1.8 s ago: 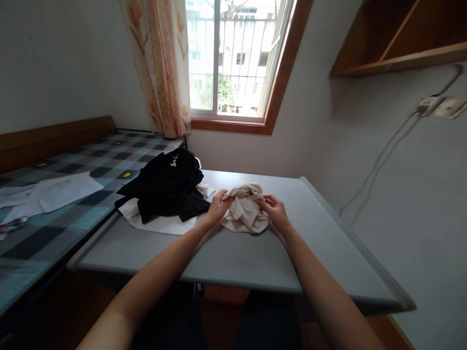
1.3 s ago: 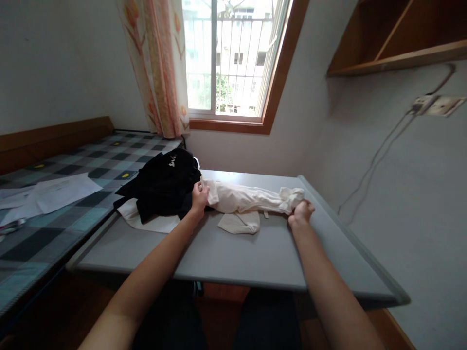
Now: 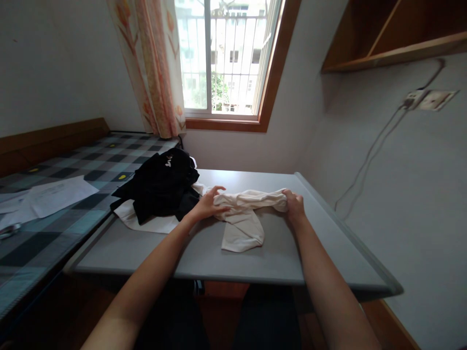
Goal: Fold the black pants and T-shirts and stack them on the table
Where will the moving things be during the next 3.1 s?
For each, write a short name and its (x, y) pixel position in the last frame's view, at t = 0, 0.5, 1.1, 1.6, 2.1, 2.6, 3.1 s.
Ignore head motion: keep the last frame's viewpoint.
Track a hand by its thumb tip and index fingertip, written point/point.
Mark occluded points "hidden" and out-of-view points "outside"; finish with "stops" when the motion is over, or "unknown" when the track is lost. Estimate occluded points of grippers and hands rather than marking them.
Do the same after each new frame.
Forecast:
white T-shirt: (244, 211) (245, 211) (245, 210) (244, 211) (255, 222) (244, 235) (239, 227)
left hand: (229, 206)/(225, 192) (219, 196)/(223, 194) (225, 198)/(226, 199) (224, 203)/(221, 199) (235, 201)/(239, 209) (224, 211)/(236, 206) (208, 190)/(210, 188)
right hand: (281, 191)/(281, 197) (277, 193)/(280, 194) (282, 189)/(284, 181) (273, 199)/(279, 183) (263, 198)/(265, 185) (242, 212)/(238, 207) (252, 219)/(252, 218)

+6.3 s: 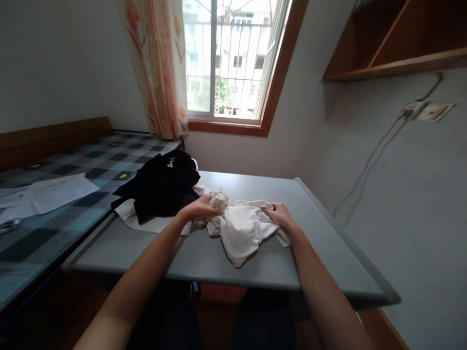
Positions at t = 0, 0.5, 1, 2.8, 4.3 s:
white T-shirt: (242, 223) (235, 203) (233, 198) (228, 213) (266, 246)
left hand: (223, 212)/(222, 205) (208, 174)/(210, 175) (218, 163)/(215, 165) (180, 207)/(182, 201) (220, 191)/(222, 185)
right hand: (261, 208)/(262, 209) (267, 210)/(261, 209) (264, 194)/(260, 192) (273, 218)/(274, 208) (299, 200)/(296, 195)

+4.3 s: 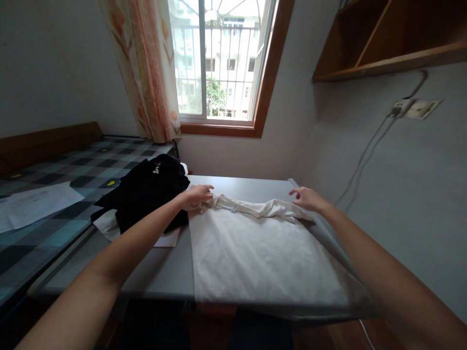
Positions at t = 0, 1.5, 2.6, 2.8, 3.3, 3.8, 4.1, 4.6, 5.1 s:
white T-shirt: (259, 253) (248, 250) (240, 234) (240, 234) (251, 239) (256, 240) stops
left hand: (210, 196)/(213, 190) (211, 192)/(212, 193) (221, 179)/(222, 179) (237, 195)/(231, 195) (249, 205)/(246, 193) (253, 205)/(250, 196) (251, 204)/(248, 201) (247, 203)/(245, 202) (247, 203)/(246, 202)
right hand: (292, 203)/(288, 197) (261, 192)/(261, 191) (246, 183)/(249, 182) (247, 183)/(252, 181) (262, 185)/(266, 183) (266, 192)/(266, 193) stops

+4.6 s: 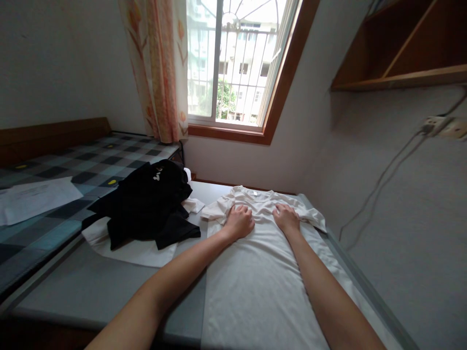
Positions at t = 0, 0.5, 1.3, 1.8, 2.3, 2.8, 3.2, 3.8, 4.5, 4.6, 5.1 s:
left hand: (253, 220)/(251, 218) (253, 220)/(251, 219) (220, 200)/(216, 191) (203, 189)/(208, 186) (242, 205)/(242, 200) (242, 211)/(240, 202) (242, 211)/(240, 202) (242, 210)/(240, 202) (242, 211)/(240, 202) stops

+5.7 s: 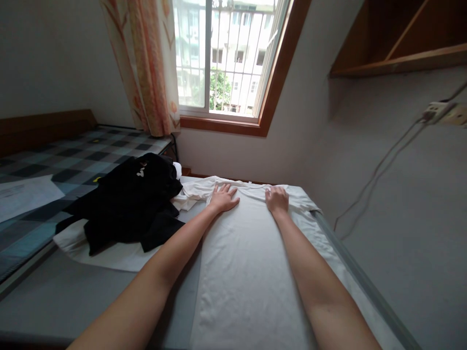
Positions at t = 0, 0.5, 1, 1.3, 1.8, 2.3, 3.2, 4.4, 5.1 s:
left hand: (239, 199)/(237, 190) (241, 197)/(239, 188) (238, 194)/(233, 195) (240, 200)/(236, 197) (240, 208)/(237, 200) (239, 207)/(238, 203) (197, 193)/(198, 184) (192, 193)/(192, 188) (224, 202)/(217, 190)
right hand: (266, 190)/(268, 188) (257, 201)/(262, 195) (262, 199)/(264, 196) (262, 202)/(264, 198) (263, 207)/(265, 202) (265, 211)/(267, 204) unknown

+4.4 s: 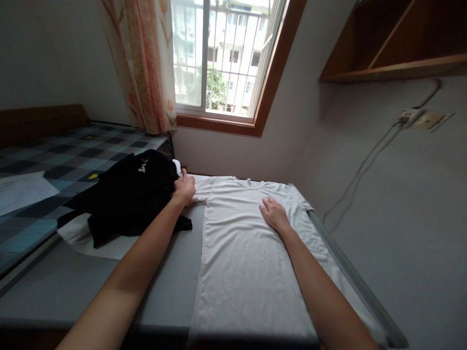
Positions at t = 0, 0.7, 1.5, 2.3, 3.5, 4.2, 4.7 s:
left hand: (192, 189)/(192, 184) (223, 197)/(216, 186) (226, 196)/(220, 190) (233, 205)/(227, 192) (231, 209)/(226, 196) (227, 195)/(224, 186) (229, 192)/(227, 183)

